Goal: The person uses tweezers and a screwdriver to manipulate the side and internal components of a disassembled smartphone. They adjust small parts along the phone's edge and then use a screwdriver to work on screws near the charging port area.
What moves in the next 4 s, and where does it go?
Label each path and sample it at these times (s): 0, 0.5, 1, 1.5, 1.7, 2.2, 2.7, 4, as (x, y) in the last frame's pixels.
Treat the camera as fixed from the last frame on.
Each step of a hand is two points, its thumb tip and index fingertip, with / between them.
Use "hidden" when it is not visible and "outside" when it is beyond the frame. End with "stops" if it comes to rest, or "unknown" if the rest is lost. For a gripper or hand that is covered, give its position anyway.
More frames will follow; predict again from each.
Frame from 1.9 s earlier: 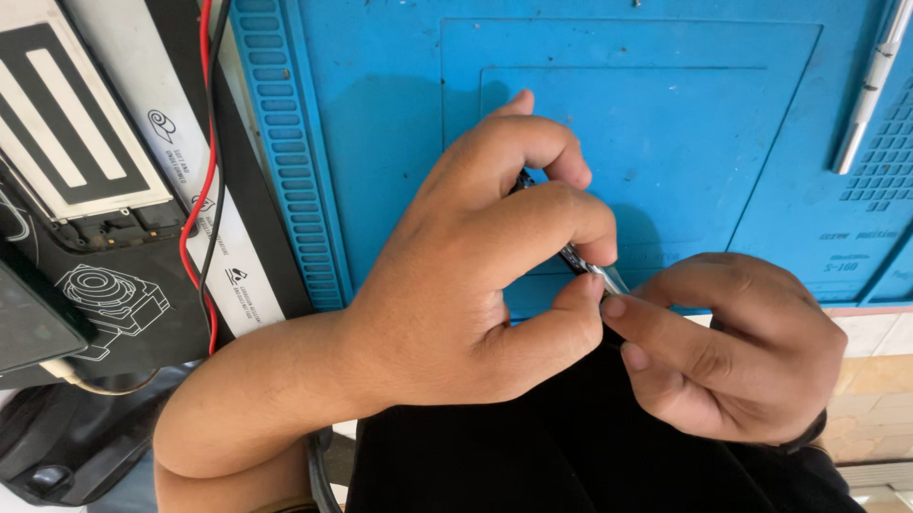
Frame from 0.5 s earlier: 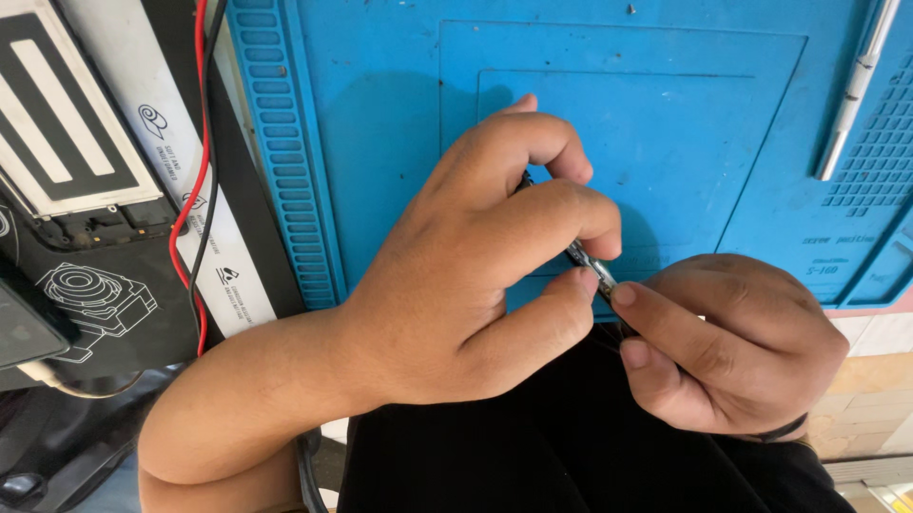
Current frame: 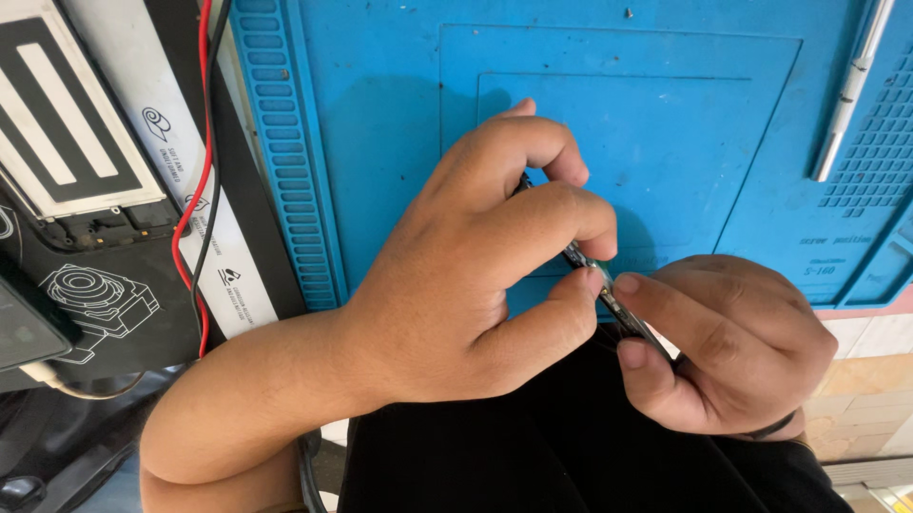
black OPPO smartphone: (598, 276) (595, 276) (592, 276) (598, 279) (593, 277) (584, 279) (578, 276) (558, 271)
left hand: (590, 287)/(598, 262) (589, 288)/(594, 263) (594, 291)/(586, 266) (590, 281)/(591, 258) (582, 289)/(591, 258) (577, 296)/(576, 267) (570, 294)/(561, 262) (553, 291)/(542, 257)
right hand: (621, 324)/(632, 287) (616, 326)/(619, 300) (605, 326)/(608, 301) (615, 324)/(608, 300) (612, 326)/(612, 303) (601, 331)/(606, 304) (589, 323)/(590, 303) (577, 327)/(574, 301)

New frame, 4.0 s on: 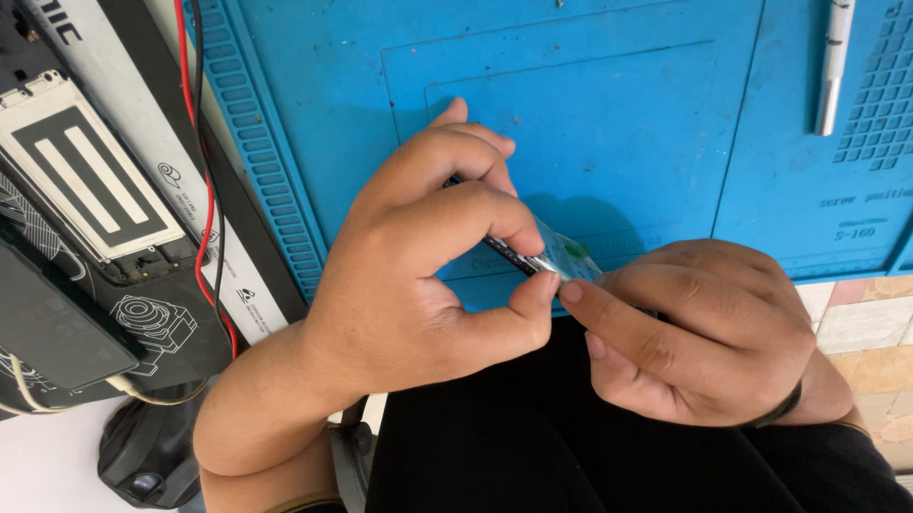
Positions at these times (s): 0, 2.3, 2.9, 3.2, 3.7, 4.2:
black OPPO smartphone: (549, 266) (562, 234) (562, 251) (554, 253) (549, 258) (559, 262)
black-handled soldering iron: hidden outside (807, 252) (802, 265) (774, 272) (734, 250)
left hand: (544, 287)/(523, 256) (560, 232)/(531, 207) (546, 239)/(523, 218) (536, 250)/(515, 224) (528, 260)/(516, 235) (545, 300)/(538, 249)
right hand: (580, 321)/(571, 295) outside (726, 236)/(724, 208) (733, 244)/(715, 223) (664, 260)/(688, 212) (597, 261)/(664, 169)

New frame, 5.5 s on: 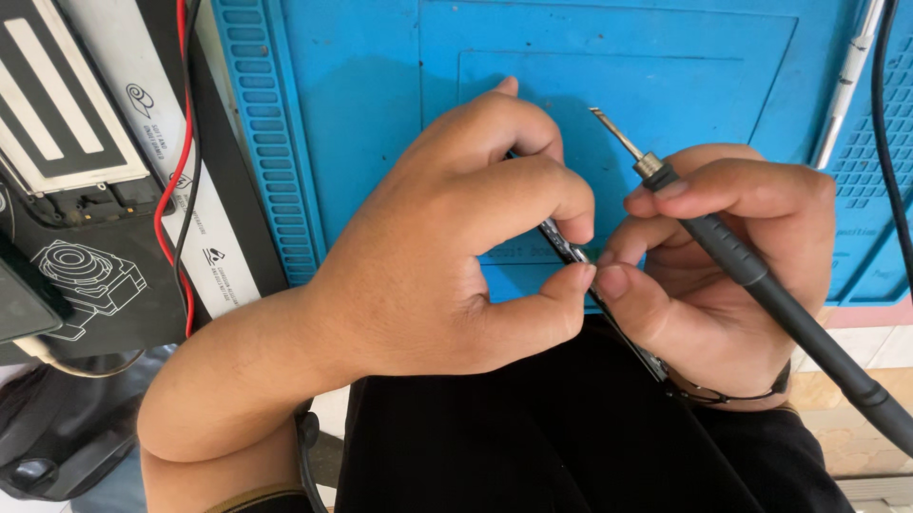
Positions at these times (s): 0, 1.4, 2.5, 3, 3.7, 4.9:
black OPPO smartphone: (578, 258) (567, 263) (559, 260) stops
black-handled soldering iron: (749, 271) (810, 268) (768, 343) (774, 336) (781, 325) (785, 319)
left hand: (578, 285)/(568, 250) (564, 283)/(555, 244) (553, 274)/(539, 243) stops
right hand: (610, 266)/(696, 186) (766, 256)/(752, 204) (659, 335)/(663, 289) (669, 317)/(682, 267) (680, 301)/(694, 258) (683, 297)/(694, 257)

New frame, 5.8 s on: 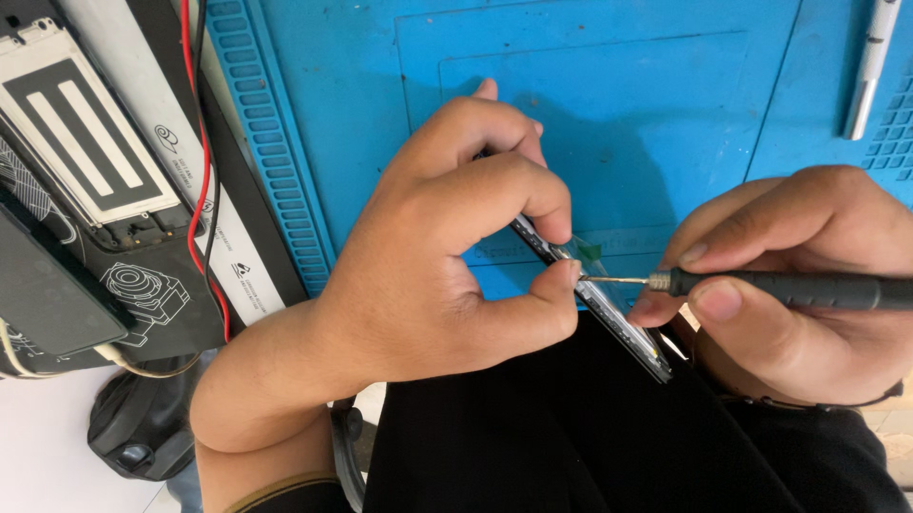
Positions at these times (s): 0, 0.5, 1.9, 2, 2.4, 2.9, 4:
black OPPO smartphone: (564, 258) (569, 257) (597, 274) stops
black-handled soldering iron: (833, 291) (842, 291) (794, 274) (794, 273) (794, 278) stops
left hand: (564, 276)/(548, 247) (568, 268)/(551, 245) (581, 265)/(585, 236) stops
right hand: (715, 272)/(726, 245) (742, 269)/(748, 237) (626, 268)/(712, 187) (627, 270)/(715, 187) (626, 269)/(714, 188) (625, 269)/(716, 187) (632, 274)/(714, 195)

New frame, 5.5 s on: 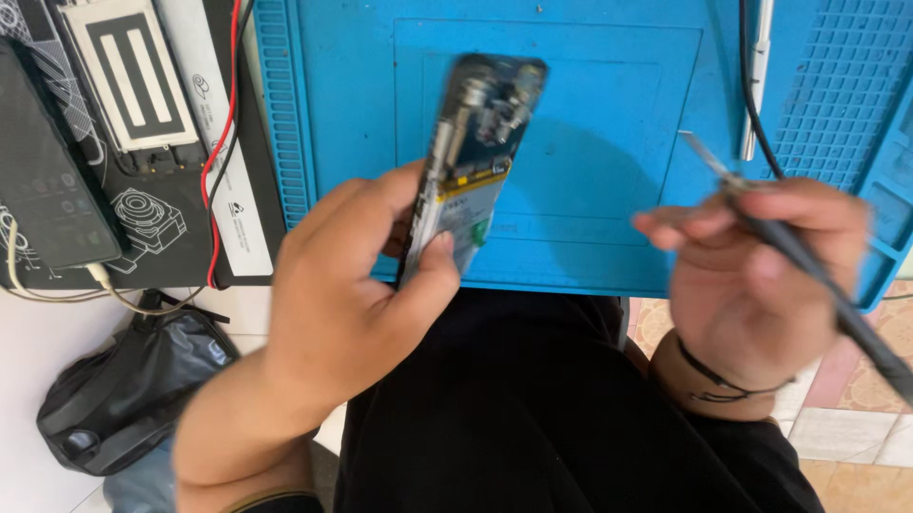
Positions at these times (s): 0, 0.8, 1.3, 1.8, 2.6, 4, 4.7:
black OPPO smartphone: (459, 192) (519, 239) (524, 252) stops
black-handled soldering iron: (806, 259) (776, 326) (752, 358) (743, 372) (747, 394) (740, 403) (731, 410)
left hand: (442, 244)/(440, 173) (484, 269)/(503, 262) (499, 284)/(511, 276) (491, 280)/(516, 276) (491, 279)/(519, 281) stops
right hand: (765, 252)/(756, 199) (699, 327)/(709, 278) (662, 356)/(679, 317) (639, 375)/(657, 322) (627, 387)/(647, 340) (625, 389)/(651, 354) (621, 391)/(645, 358)

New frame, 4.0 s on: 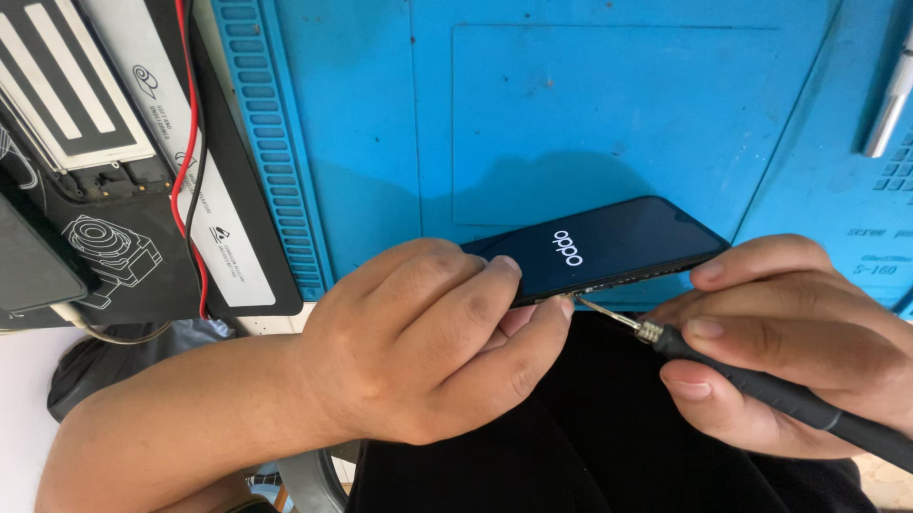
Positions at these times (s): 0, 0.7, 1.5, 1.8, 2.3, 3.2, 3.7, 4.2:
black OPPO smartphone: (568, 256) (568, 257) (566, 256) (565, 256) (563, 254) (695, 166) (713, 151) (697, 106)
black-handled soldering iron: (806, 408) (794, 415) (789, 410) (789, 410) (803, 408) outside outside outside
left hand: (521, 288)/(561, 296) (519, 286)/(561, 296) (516, 284)/(560, 292) (517, 286)/(559, 291) (517, 284)/(557, 291) (592, 249)/(645, 221) (633, 246)/(674, 184) (628, 260)/(642, 167)
right hand: (667, 388)/(695, 345) (662, 389)/(690, 351) (662, 384)/(694, 336) (660, 382)/(690, 335) (674, 381)/(705, 332) outside outside outside

